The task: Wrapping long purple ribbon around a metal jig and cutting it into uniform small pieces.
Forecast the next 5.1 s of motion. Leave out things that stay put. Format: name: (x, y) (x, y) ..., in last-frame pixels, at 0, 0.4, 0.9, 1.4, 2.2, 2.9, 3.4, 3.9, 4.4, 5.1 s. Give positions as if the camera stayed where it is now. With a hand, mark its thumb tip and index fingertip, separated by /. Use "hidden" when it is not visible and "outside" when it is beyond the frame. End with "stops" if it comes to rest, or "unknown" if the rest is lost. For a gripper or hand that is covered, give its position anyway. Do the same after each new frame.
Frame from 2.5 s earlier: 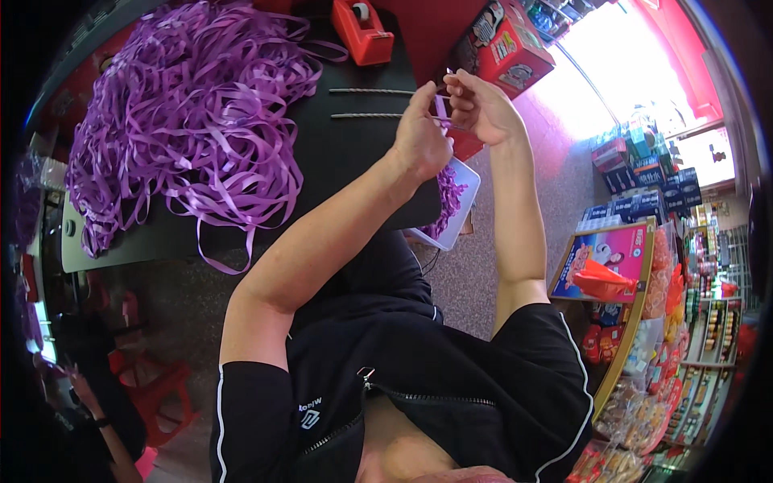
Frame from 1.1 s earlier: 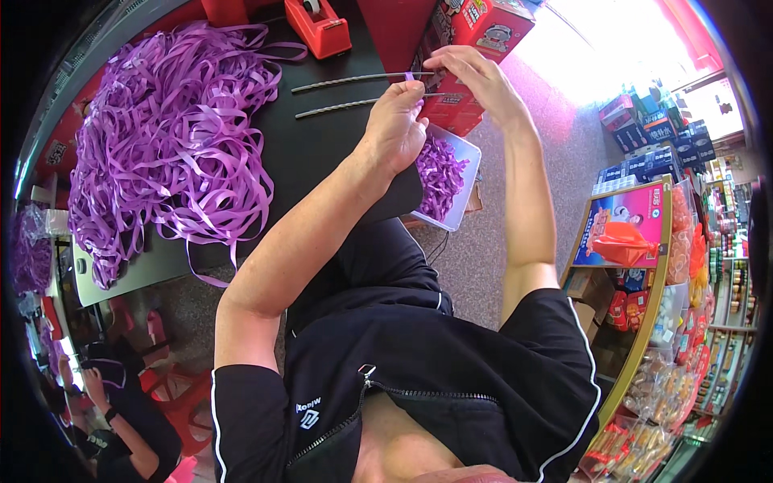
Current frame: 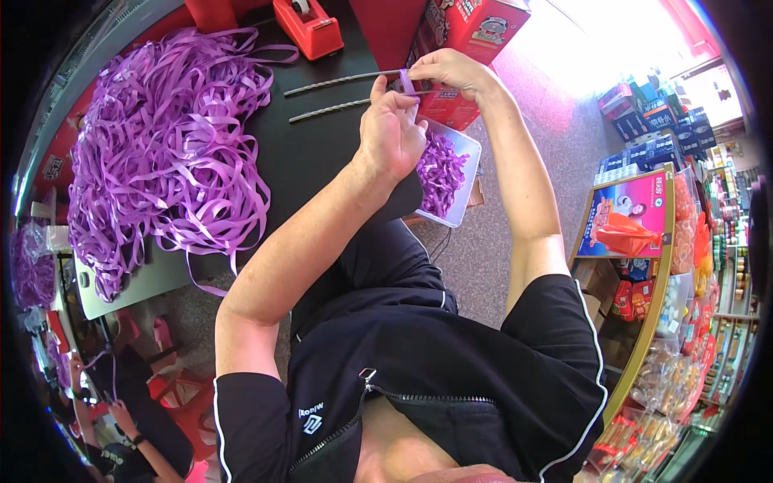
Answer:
right hand: (409, 72)/(408, 80) (405, 78)/(408, 85) (403, 85)/(412, 86) (418, 66)/(426, 64) (413, 84)/(401, 86) (422, 76)/(416, 84) (402, 93)/(393, 95) (400, 89)/(393, 92) (401, 78)/(405, 71) (408, 87)/(402, 85)

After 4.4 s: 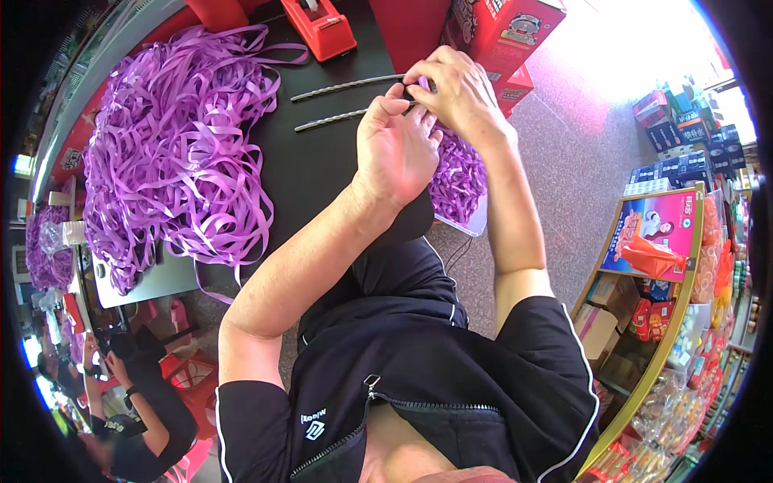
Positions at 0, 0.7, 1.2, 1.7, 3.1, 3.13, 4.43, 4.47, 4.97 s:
short purple ribbon piece: (425, 88) (426, 92) (427, 92) (427, 91) (431, 91) (432, 92) stops
left hand: (401, 99)/(420, 77) (402, 97)/(413, 80) (404, 99)/(415, 79) (402, 98)/(414, 79) (419, 122)/(387, 68) (420, 121)/(389, 68) unknown
right hand: (419, 83)/(423, 74) (427, 92)/(421, 89) (439, 82)/(438, 80) (457, 87)/(438, 86) (429, 69)/(430, 78) (440, 61)/(441, 70) (432, 65)/(429, 71) (432, 64)/(429, 70) (434, 85)/(433, 94)

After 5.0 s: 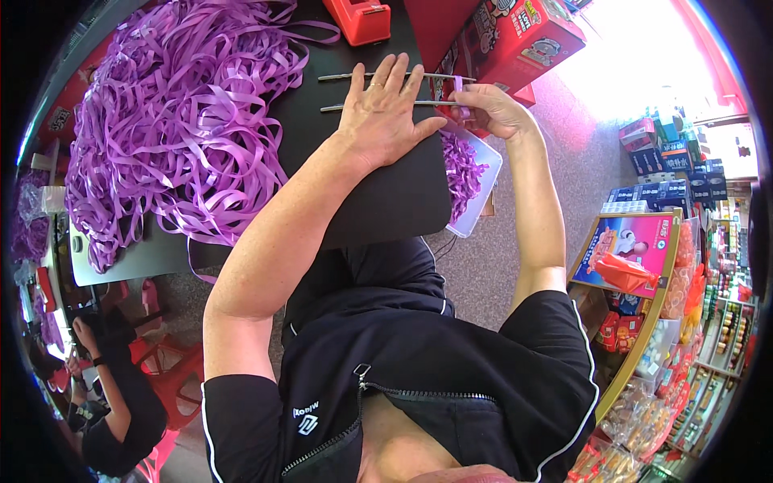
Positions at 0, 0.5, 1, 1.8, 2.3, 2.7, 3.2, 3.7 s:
right hand: (459, 89)/(454, 98) (466, 71)/(458, 71) (468, 77)/(454, 84) (478, 81)/(468, 75) (473, 104)/(462, 108) (462, 115)/(465, 123) (489, 74)/(480, 62) (229, 125)/(222, 113)

